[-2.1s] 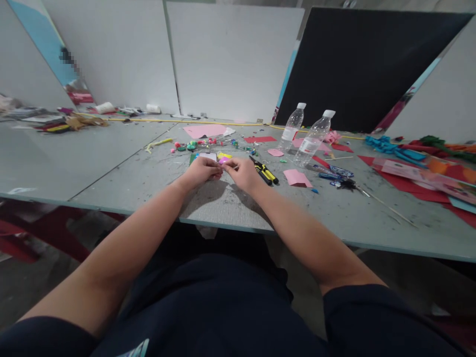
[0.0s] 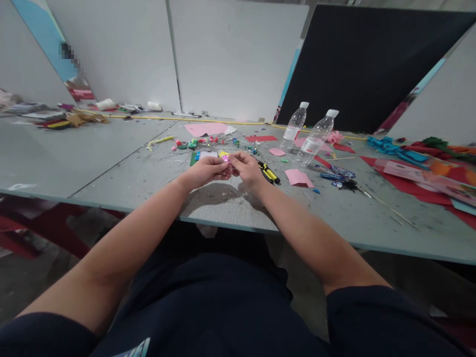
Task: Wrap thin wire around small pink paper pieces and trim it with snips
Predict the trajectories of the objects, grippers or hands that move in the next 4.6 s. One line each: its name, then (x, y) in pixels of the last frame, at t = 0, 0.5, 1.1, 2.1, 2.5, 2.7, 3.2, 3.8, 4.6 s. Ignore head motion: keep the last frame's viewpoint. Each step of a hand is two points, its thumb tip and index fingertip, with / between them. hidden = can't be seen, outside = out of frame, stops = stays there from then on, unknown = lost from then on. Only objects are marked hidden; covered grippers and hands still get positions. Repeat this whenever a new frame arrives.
left hand: (232, 165)/(231, 169) (233, 164)/(231, 169) (230, 160)/(229, 168) (233, 164)/(231, 170) (232, 163)/(230, 170) (233, 164)/(230, 171) (235, 165)/(231, 172) (235, 176)/(228, 176) (230, 175)/(227, 176)
right hand: (226, 154)/(229, 162) (225, 155)/(227, 161) (226, 151)/(231, 164) (225, 154)/(228, 164) (227, 153)/(230, 167) (227, 154)/(230, 168) (224, 155)/(228, 167) (223, 161)/(229, 170) (222, 160)/(229, 172)

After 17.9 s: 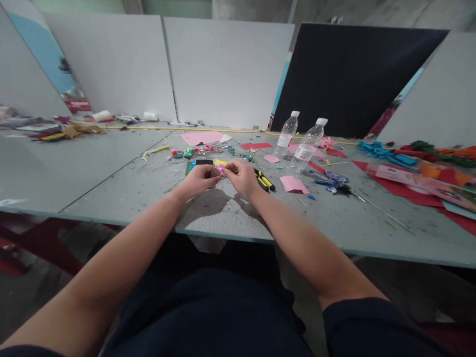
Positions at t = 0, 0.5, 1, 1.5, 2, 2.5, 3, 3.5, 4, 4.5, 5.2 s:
left hand: (224, 181)/(215, 181) (224, 181)/(215, 180) (224, 179)/(216, 183) (224, 181)/(216, 184) (225, 181)/(218, 182) (225, 179)/(219, 181) (222, 179)/(220, 181) (221, 176)/(217, 175) (215, 163)/(218, 167) stops
right hand: (219, 169)/(222, 172) (220, 170)/(222, 172) (217, 170)/(222, 175) (218, 172)/(225, 176) (219, 169)/(227, 178) (222, 163)/(228, 171) (220, 167)/(227, 174) (217, 169)/(225, 175) (220, 169)/(222, 173) (217, 178)/(217, 178) (216, 182)/(214, 181)

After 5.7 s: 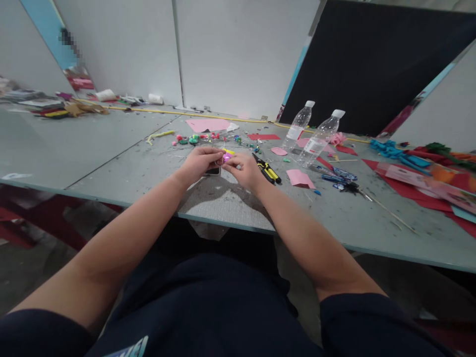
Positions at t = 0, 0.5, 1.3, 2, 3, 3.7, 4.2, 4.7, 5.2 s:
left hand: (226, 154)/(225, 154) (228, 155)/(225, 156) (230, 158)/(227, 160) (231, 163)/(230, 163) (229, 163)/(223, 160) (225, 162)/(224, 157) (229, 163)/(225, 159) stops
right hand: (220, 166)/(222, 171) (220, 165)/(229, 165) (222, 164)/(236, 160) (222, 169)/(229, 164) (228, 169)/(222, 163) (222, 161)/(223, 158) (225, 160)/(223, 162) (226, 161)/(229, 167) (226, 156)/(229, 164)

